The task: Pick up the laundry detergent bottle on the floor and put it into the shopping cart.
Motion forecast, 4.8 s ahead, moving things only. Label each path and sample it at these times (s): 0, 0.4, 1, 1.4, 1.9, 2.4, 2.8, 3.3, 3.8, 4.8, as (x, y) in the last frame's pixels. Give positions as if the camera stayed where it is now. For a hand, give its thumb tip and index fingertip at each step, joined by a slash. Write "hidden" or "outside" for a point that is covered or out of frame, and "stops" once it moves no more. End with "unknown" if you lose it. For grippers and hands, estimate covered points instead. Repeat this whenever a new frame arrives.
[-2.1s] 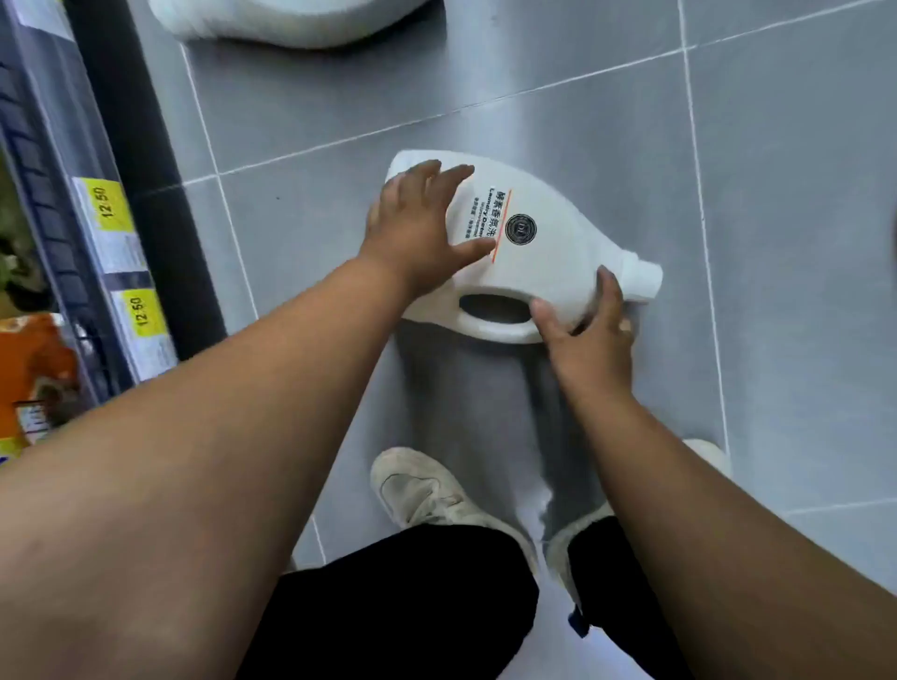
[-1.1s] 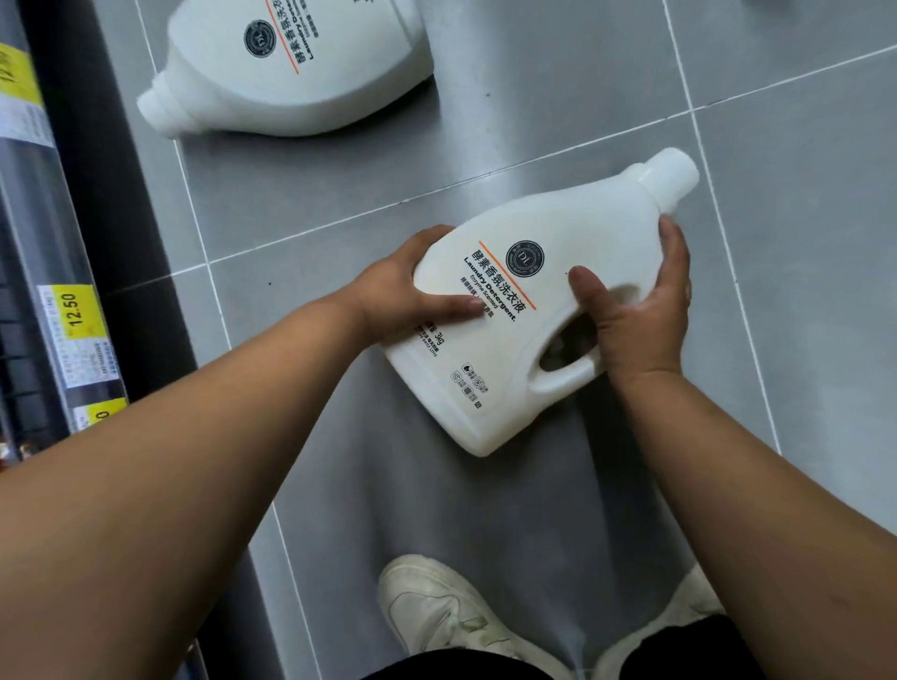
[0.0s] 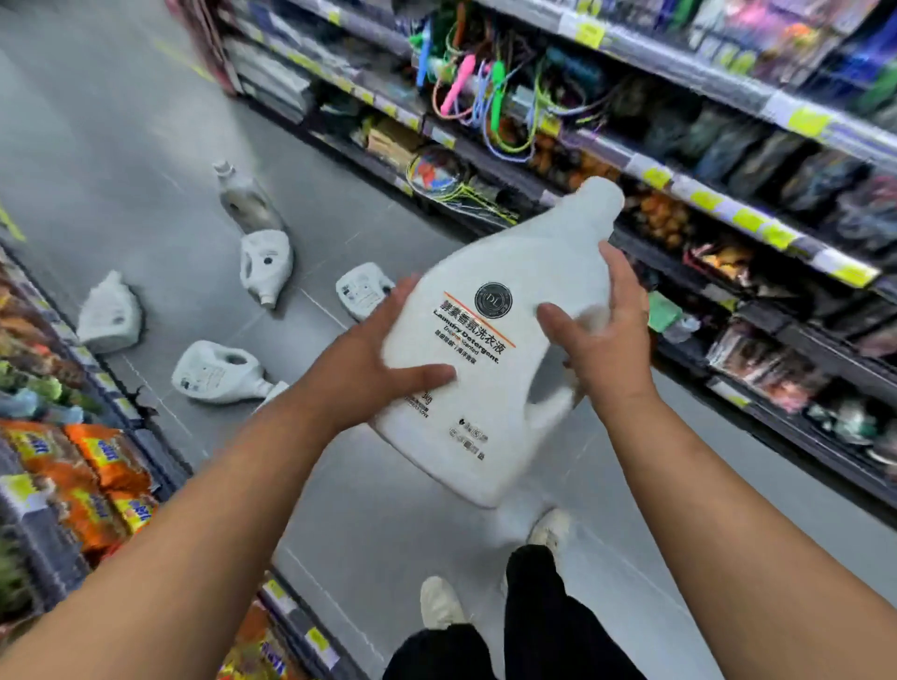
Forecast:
white laundry detergent bottle: (491, 344) (858, 431) outside outside hidden hidden outside outside outside outside
left hand: (464, 373)/(431, 268) outside unknown
right hand: (552, 308)/(610, 242) outside unknown

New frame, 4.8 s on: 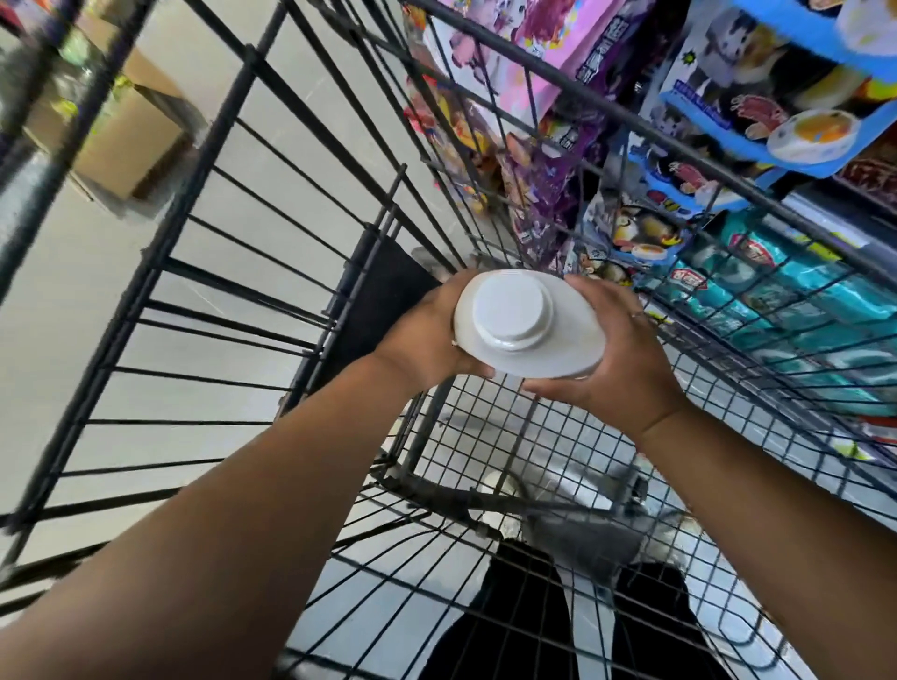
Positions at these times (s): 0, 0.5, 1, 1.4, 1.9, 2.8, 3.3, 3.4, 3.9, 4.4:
white laundry detergent bottle: (527, 329) (535, 335) (494, 318) (494, 318) hidden hidden hidden hidden hidden hidden
left hand: (496, 377)/(481, 278) (519, 419)/(498, 292) outside unknown
right hand: (529, 386)/(563, 281) (576, 413)/(627, 292) outside unknown

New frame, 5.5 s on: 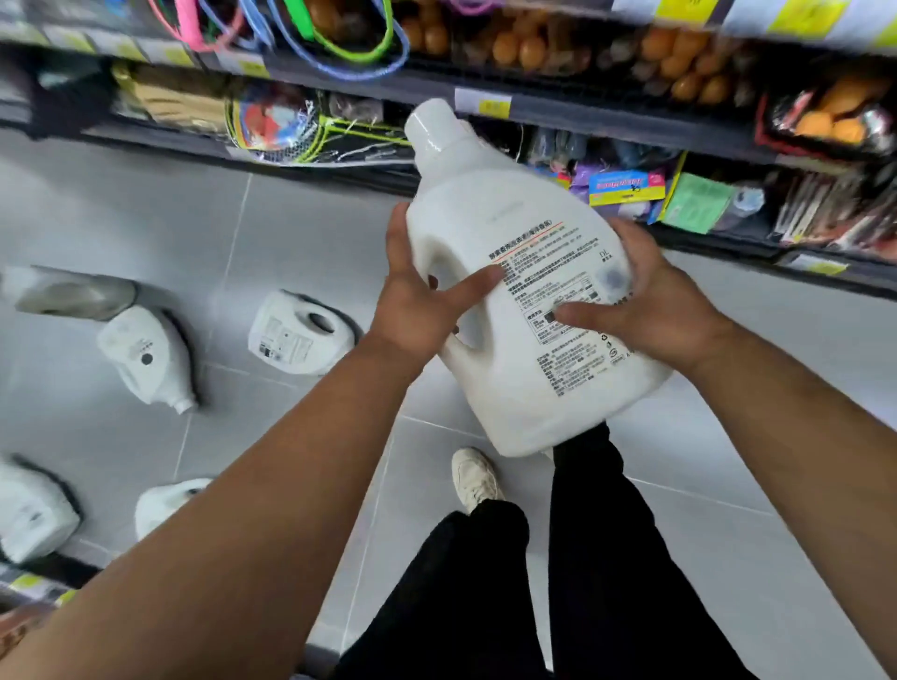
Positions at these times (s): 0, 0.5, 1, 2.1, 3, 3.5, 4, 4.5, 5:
white laundry detergent bottle: (530, 294) hidden hidden hidden hidden hidden hidden outside outside

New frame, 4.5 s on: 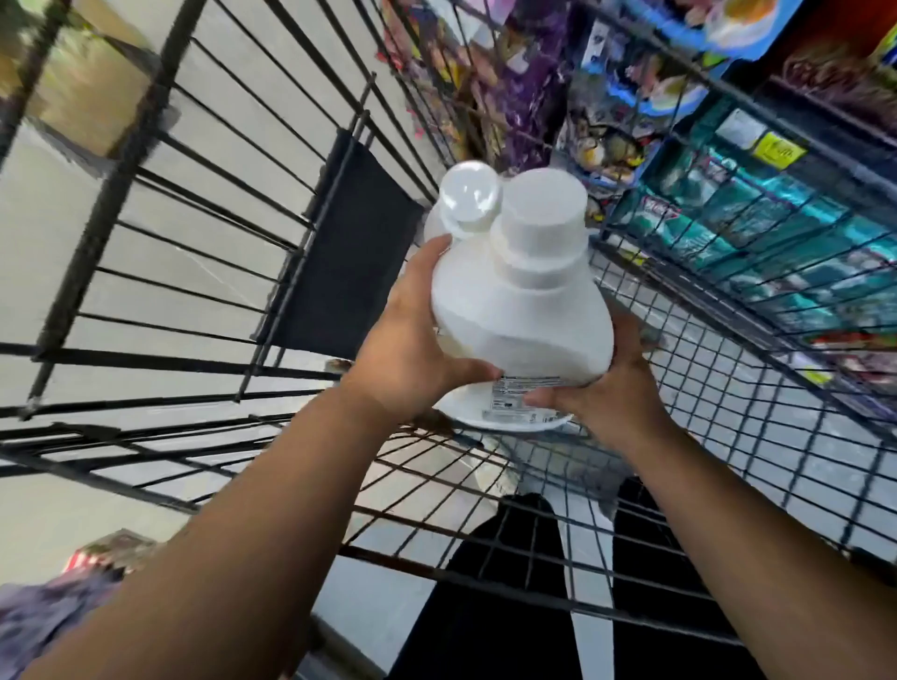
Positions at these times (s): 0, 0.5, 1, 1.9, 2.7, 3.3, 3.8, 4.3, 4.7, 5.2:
white laundry detergent bottle: (521, 322) (505, 336) (490, 332) (519, 359) stops
left hand: (500, 374)/(461, 245) (471, 378)/(458, 275) (490, 393)/(426, 246) unknown
right hand: (525, 402)/(584, 311) (498, 387)/(556, 317) (518, 387)/(589, 288) unknown

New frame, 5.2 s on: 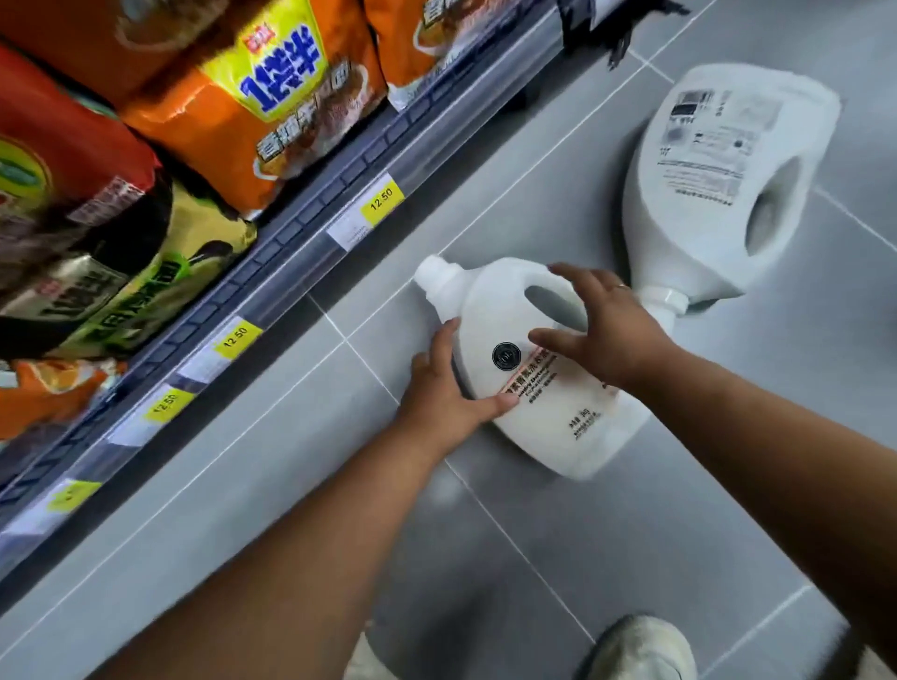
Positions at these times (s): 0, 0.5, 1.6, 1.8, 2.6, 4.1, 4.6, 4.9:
left hand: (521, 409)/(462, 319) (550, 411)/(477, 331) unknown
right hand: (528, 341)/(553, 269) (520, 346)/(533, 259) unknown

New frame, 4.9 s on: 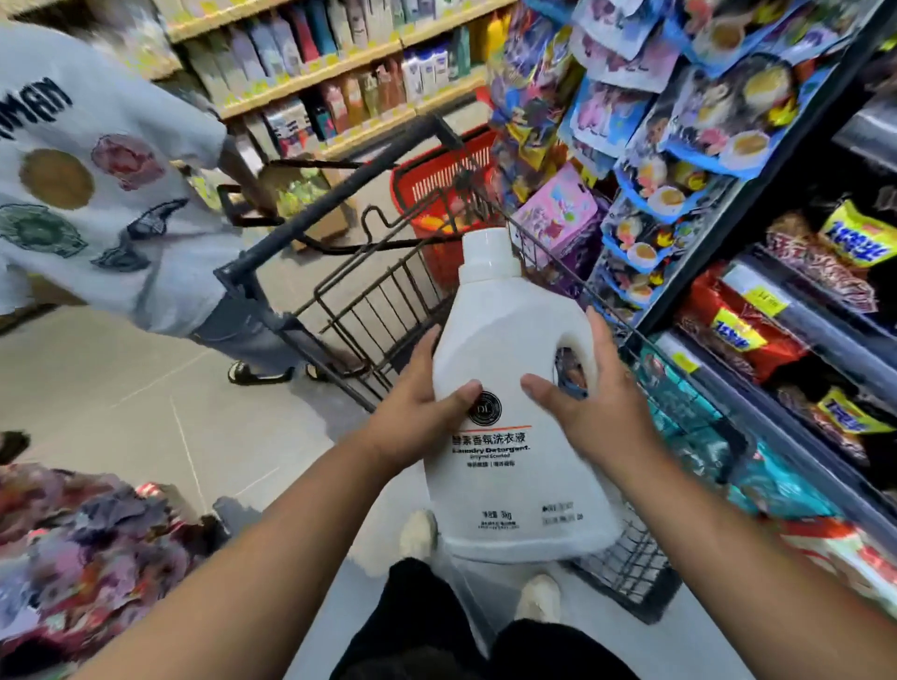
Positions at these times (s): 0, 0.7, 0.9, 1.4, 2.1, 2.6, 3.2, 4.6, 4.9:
white laundry detergent bottle: (513, 414) (464, 326) (456, 341) (453, 374) (453, 405) (458, 406) (467, 410) hidden hidden
left hand: (485, 388)/(446, 325) (444, 364)/(465, 304) (425, 385)/(453, 319) (421, 409)/(445, 352) (418, 418)/(449, 378) (422, 430)/(457, 388) (489, 412)/(524, 359) unknown
right hand: (523, 380)/(588, 303) (464, 353)/(539, 305) (446, 379)/(510, 328) (436, 414)/(484, 363) (438, 443)/(476, 399) (450, 438)/(485, 396) (541, 433)/(591, 406) unknown

